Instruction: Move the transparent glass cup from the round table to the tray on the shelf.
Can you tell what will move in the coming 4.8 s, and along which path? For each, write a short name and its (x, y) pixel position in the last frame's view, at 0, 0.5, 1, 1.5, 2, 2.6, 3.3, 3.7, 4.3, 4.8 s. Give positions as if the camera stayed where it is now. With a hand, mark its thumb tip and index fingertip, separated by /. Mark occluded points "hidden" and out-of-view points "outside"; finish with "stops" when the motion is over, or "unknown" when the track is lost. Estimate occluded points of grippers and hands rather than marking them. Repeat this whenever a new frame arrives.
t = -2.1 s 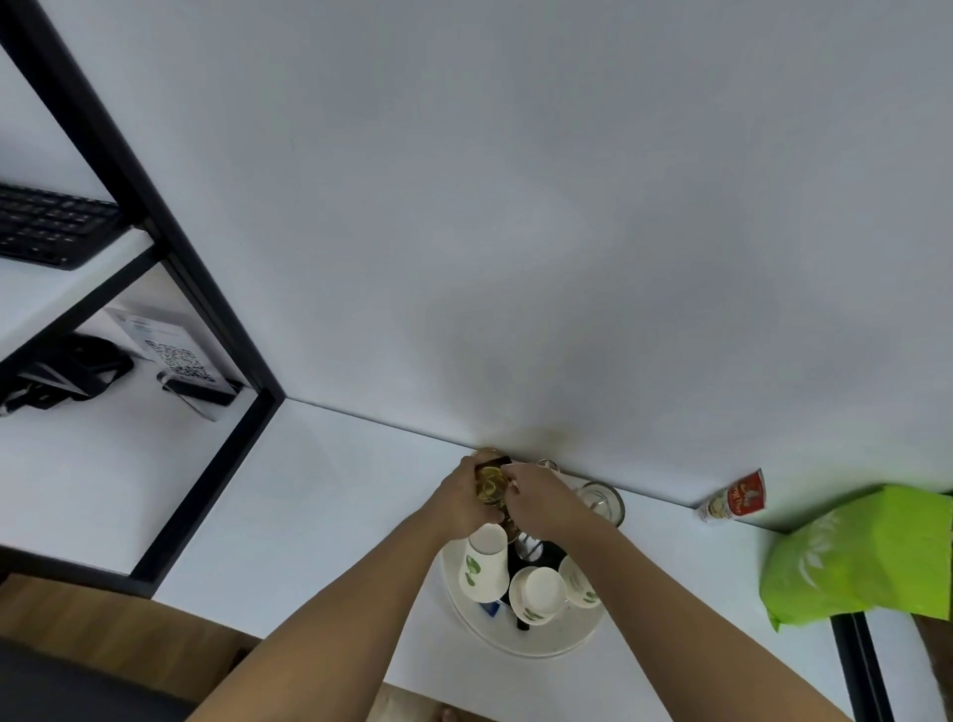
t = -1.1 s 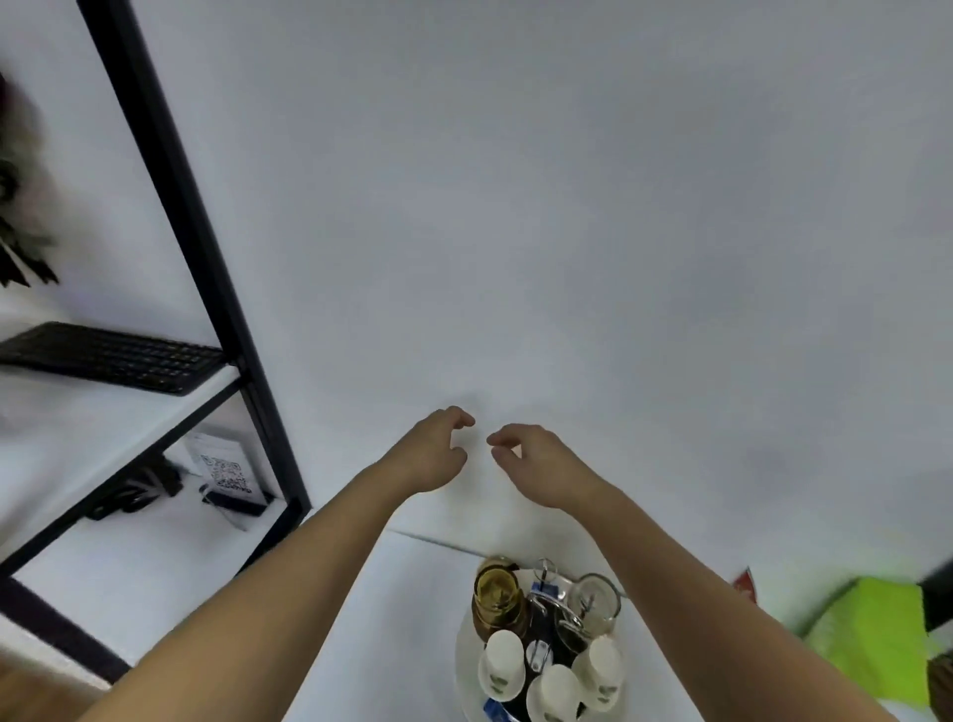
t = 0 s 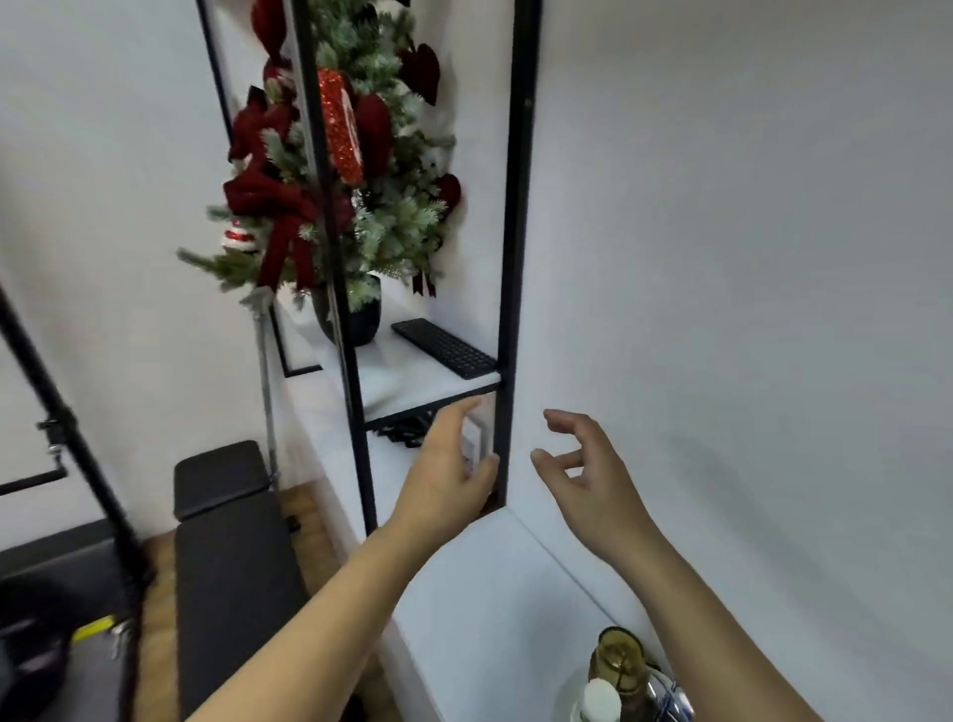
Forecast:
left hand: (492, 456)/(487, 404) outside unknown
right hand: (537, 450)/(545, 412) outside unknown

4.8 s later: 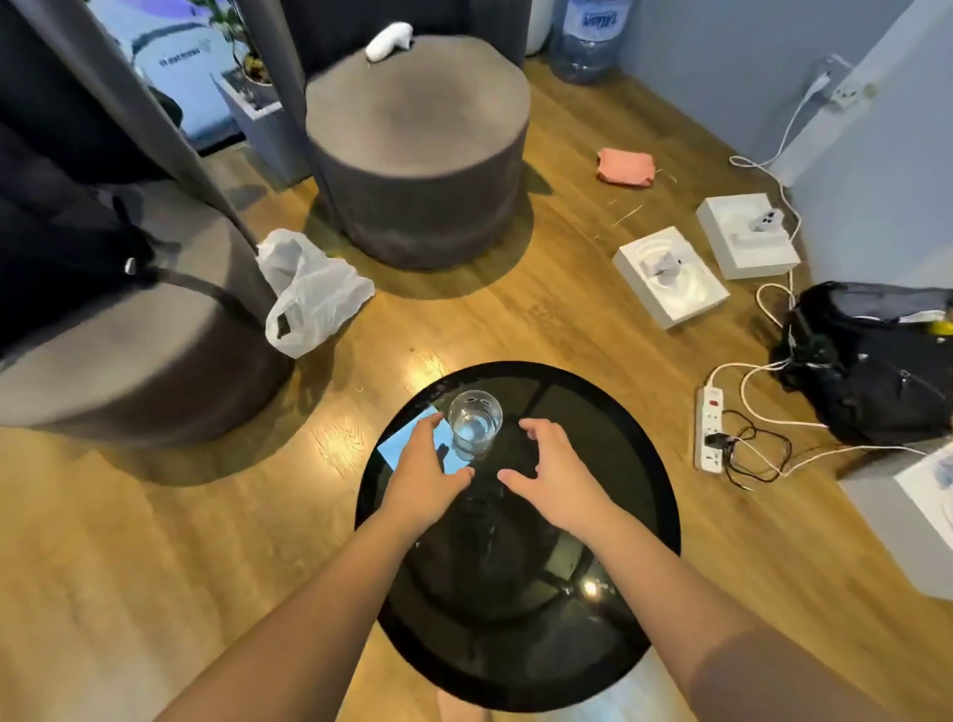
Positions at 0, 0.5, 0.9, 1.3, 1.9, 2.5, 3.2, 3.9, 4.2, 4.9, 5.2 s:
transparent glass cup with panda face: (474, 423) (475, 420) (537, 352) outside hidden hidden hidden hidden hidden hidden hidden
left hand: (471, 472)/(442, 417) (479, 449)/(462, 405) (553, 408)/(526, 354) outside unknown
right hand: (500, 470)/(521, 418) (462, 446)/(491, 392) (514, 373)/(555, 329) outside unknown

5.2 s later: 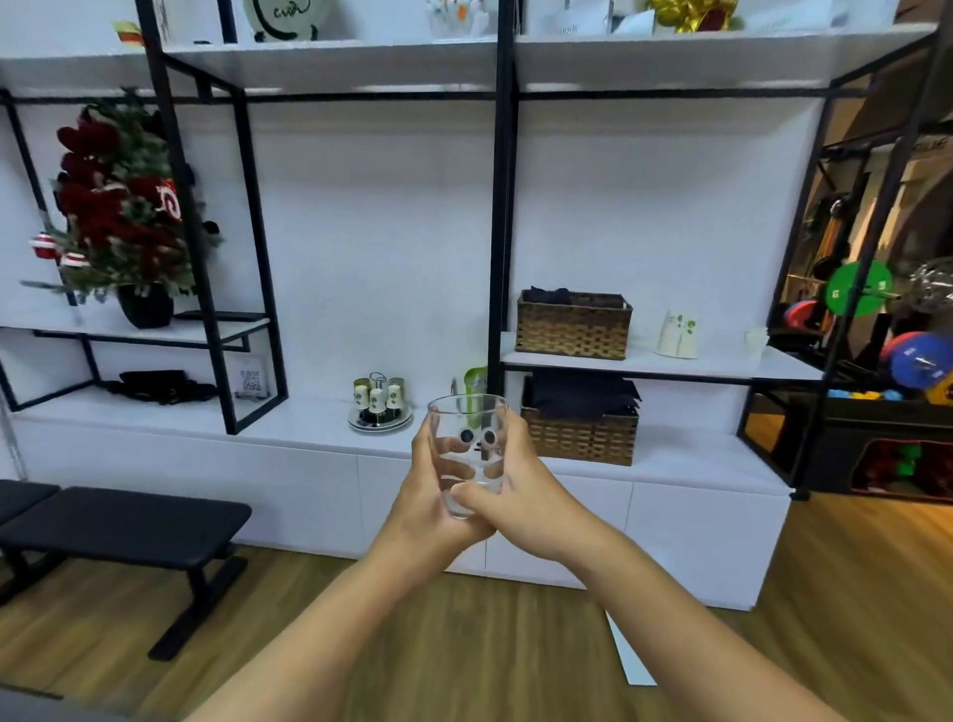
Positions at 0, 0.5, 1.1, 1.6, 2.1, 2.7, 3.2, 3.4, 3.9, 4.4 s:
transparent glass cup with panda face: (469, 451) (504, 366) (424, 329) (398, 314) (386, 307) (375, 327) (378, 356) (379, 358) (381, 367) (383, 381)
left hand: (511, 507)/(474, 444) (531, 398)/(485, 349) (444, 344)/(402, 309) (408, 327)/(382, 298) (392, 319)/(381, 293) (382, 327)/(374, 320) (382, 358)/(379, 352) (382, 358)/(380, 355) (383, 370)/(383, 365) (383, 383)/(381, 378)
right hand: (453, 490)/(489, 395) (501, 382)/(516, 333) (420, 346)/(428, 312) (393, 320)/(411, 305) (389, 292)/(390, 304) (377, 324)/(381, 335) (383, 354)/(385, 361) (386, 357)/(387, 364) (388, 368)/(388, 368) (387, 379)/(391, 387)

